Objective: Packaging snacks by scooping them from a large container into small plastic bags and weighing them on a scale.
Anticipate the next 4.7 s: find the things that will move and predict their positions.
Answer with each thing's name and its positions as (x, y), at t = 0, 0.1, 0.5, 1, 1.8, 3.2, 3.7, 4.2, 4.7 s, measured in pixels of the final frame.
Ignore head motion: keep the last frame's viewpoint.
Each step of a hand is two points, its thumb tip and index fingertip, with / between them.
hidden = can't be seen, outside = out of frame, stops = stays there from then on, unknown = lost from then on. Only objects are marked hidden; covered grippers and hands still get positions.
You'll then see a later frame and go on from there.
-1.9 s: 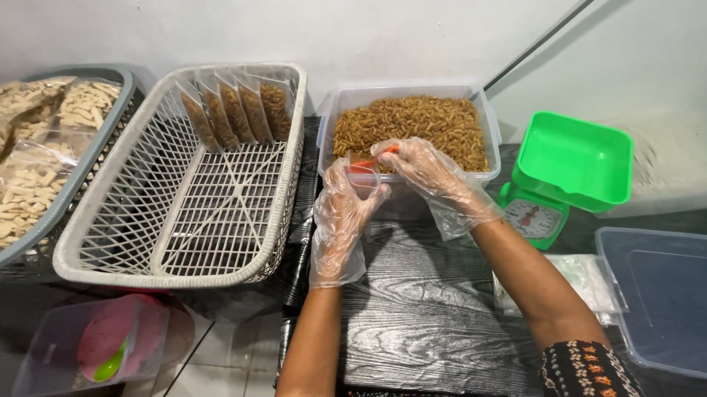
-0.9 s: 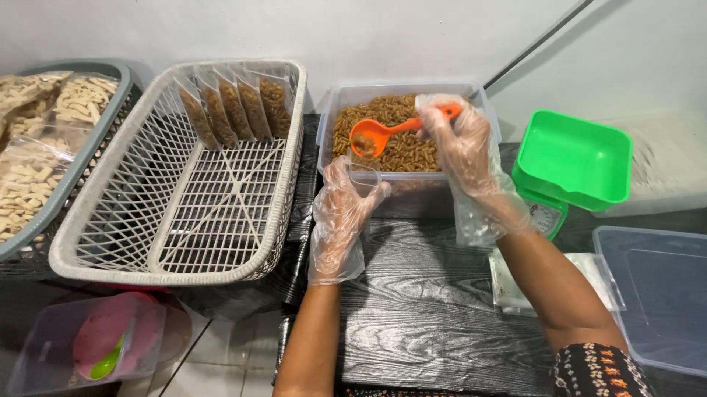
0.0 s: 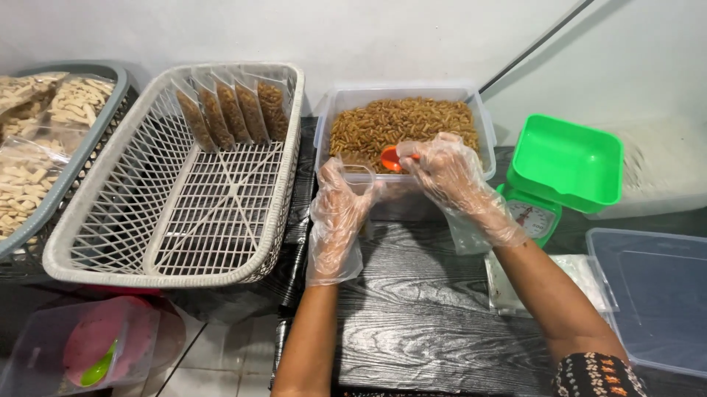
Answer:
orange plastic scoop: (404, 158) (400, 162) (381, 162) (393, 140) (363, 166) (407, 155) (399, 131) (366, 158) (389, 138)
right hand: (397, 157)/(417, 162) (391, 161)/(415, 166) (380, 157)/(378, 157) (417, 109)/(415, 112) (370, 185)/(381, 182) (423, 126)/(421, 130) (424, 103)/(424, 105) (378, 178)/(377, 165) (392, 151)/(401, 144)

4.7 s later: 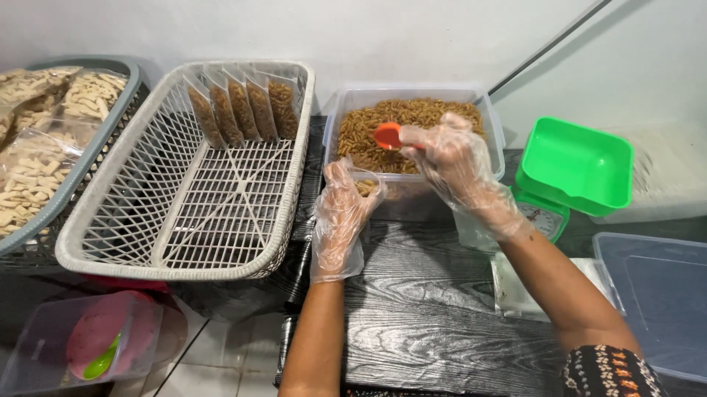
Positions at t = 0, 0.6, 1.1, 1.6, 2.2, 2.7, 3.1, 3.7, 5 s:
orange plastic scoop: (400, 139) (414, 161) (417, 136) (392, 145) (396, 138) (398, 161) (417, 157) (406, 125) (411, 176)
small clear plastic snack bag: (366, 189) (366, 188) (365, 187) (366, 188) (366, 187) (366, 186) (366, 185) (365, 186) (381, 220)
left hand: (382, 185)/(349, 164) (385, 183)/(350, 163) (382, 184)/(349, 165) (382, 185)/(349, 165) (382, 185)/(349, 165) (383, 185)/(350, 165) (381, 184)/(349, 164) (381, 186)/(350, 166) (410, 231)/(378, 200)
right hand: (403, 152)/(411, 145) (423, 141)/(420, 143) (450, 106)/(447, 110) (407, 137)/(410, 139) (400, 143)/(405, 138) (408, 151)/(404, 151) (432, 130)/(428, 138) (438, 91)/(432, 100) (434, 169)/(440, 166)

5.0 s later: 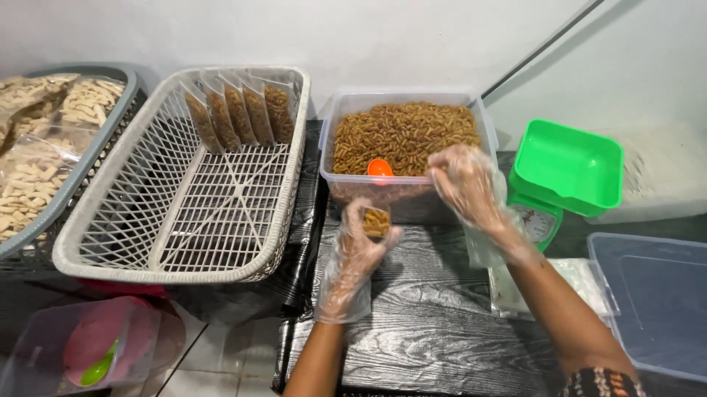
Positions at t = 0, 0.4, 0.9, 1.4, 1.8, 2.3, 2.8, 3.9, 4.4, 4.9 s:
orange plastic scoop: (400, 175) (400, 175) (400, 175) (400, 175) (400, 175) (398, 180) (372, 153) (397, 139) (377, 146) (378, 133)
small clear plastic snack bag: (376, 223) (394, 249) (405, 259) (388, 259) (361, 241) (362, 247) (356, 243) (355, 210) (356, 211) (349, 209)
left hand: (404, 234)/(372, 203) (418, 261)/(381, 216) (423, 295)/(377, 235) (422, 279)/(367, 220) (383, 249)/(351, 215) (381, 259)/(348, 223) (371, 249)/(341, 219) (374, 207)/(342, 175) (372, 202)/(340, 172) (372, 208)/(336, 178)
right hand: (427, 172)/(432, 168) (402, 251)/(412, 251) (418, 241)/(418, 245) (394, 245)/(402, 246) (404, 182)/(401, 176) (419, 182)/(415, 167) (396, 162)/(389, 161) (413, 127)/(429, 134) (402, 141)/(416, 156) (405, 140)/(403, 144)

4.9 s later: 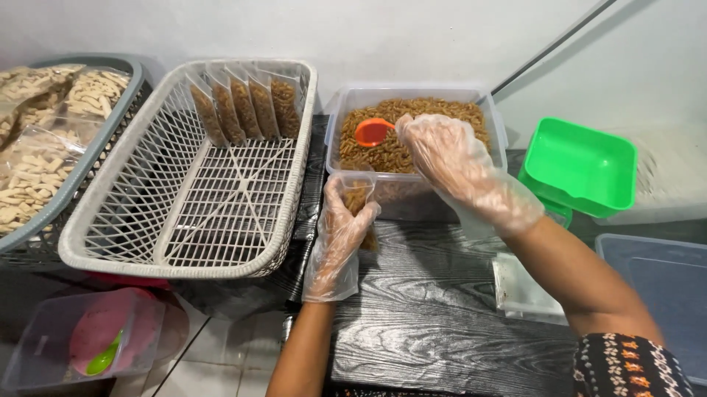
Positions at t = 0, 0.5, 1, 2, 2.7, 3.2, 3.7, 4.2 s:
orange plastic scoop: (390, 128) (394, 167) (410, 163) (383, 145) (394, 175) stops
small clear plastic snack bag: (358, 205) (365, 228) (367, 223) (361, 206) (382, 237) (396, 261) (406, 265) (412, 264)
left hand: (381, 204)/(345, 173) (382, 230)/(351, 204) (384, 225)/(351, 199) (380, 207)/(346, 182) (402, 241)/(370, 219) (421, 285)/(407, 244) (433, 295)/(421, 252) (426, 296)/(418, 272)
right hand: (417, 136)/(414, 140) (412, 157)/(403, 162) (435, 155)/(429, 154) (415, 159)/(419, 172) (394, 226)/(390, 209) (420, 253)/(419, 255) (429, 259)/(425, 257) (438, 250)/(434, 245)

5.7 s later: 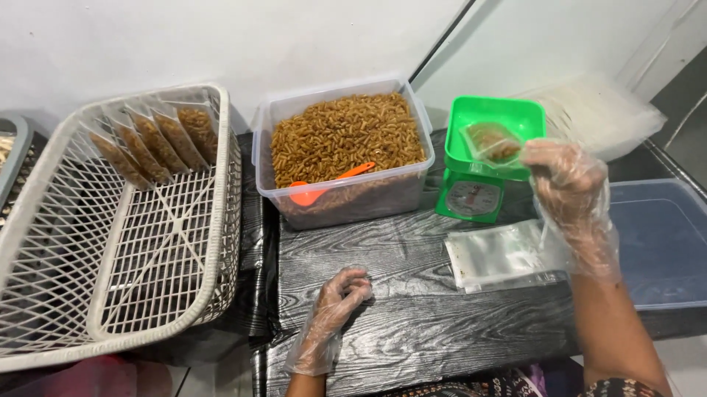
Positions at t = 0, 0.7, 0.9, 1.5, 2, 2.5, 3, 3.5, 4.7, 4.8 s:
small clear plastic snack bag: (493, 144) (496, 145) (496, 145) (504, 105) (431, 201) (366, 282) (373, 280) (368, 280) (361, 285) (361, 284)
left hand: (368, 289)/(368, 273) (369, 289)/(369, 273) (369, 289)/(369, 273) (369, 289)/(368, 272) (362, 285)/(361, 264) (375, 296)/(371, 262) (371, 287)/(373, 267) (359, 276)/(362, 264) (345, 258)/(354, 260) (343, 257)/(351, 260)
right hand: (531, 149)/(526, 158) (536, 169)/(549, 156) (527, 170)/(538, 156) (558, 69)/(561, 78) (479, 162)/(480, 164) (382, 270)/(381, 259) (381, 266)/(383, 268) (379, 261)/(378, 262) (373, 251)/(372, 251) (372, 250)/(374, 254)

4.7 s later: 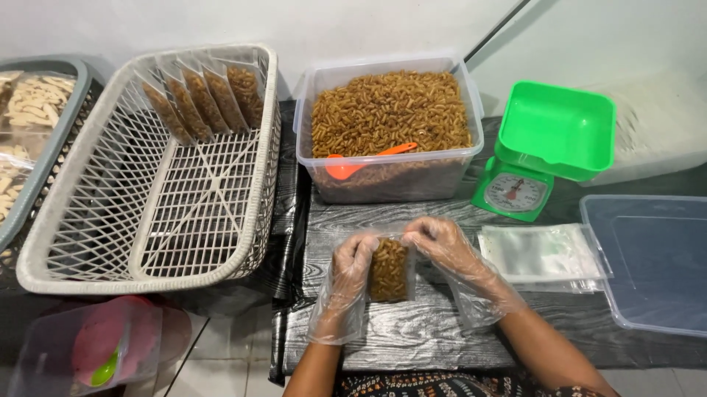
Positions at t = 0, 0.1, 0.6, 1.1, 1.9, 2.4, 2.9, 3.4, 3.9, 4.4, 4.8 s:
small clear plastic snack bag: (390, 267) (390, 266) (394, 269) (403, 281) (405, 288) (406, 292) (404, 278) (397, 273) (405, 274) (408, 239) (400, 252)
left hand: (381, 238)/(389, 241) (377, 236)/(384, 241) (384, 230)/(387, 235) (389, 246)/(391, 250) (396, 251)/(397, 253) (398, 247)/(398, 248) (388, 240)/(390, 246) (378, 231)/(382, 242) (392, 240)/(391, 238) (431, 274)/(399, 221) (405, 275)/(403, 231)
right hand: (405, 235)/(404, 235) (404, 234)/(405, 238) (410, 232)/(410, 238) (409, 237)/(410, 244) (404, 250)/(404, 250) (406, 246)/(405, 247) (410, 237)/(410, 237) (408, 236)/(412, 239) (412, 231)/(415, 234) (428, 222)/(428, 224) (414, 232)/(421, 212)

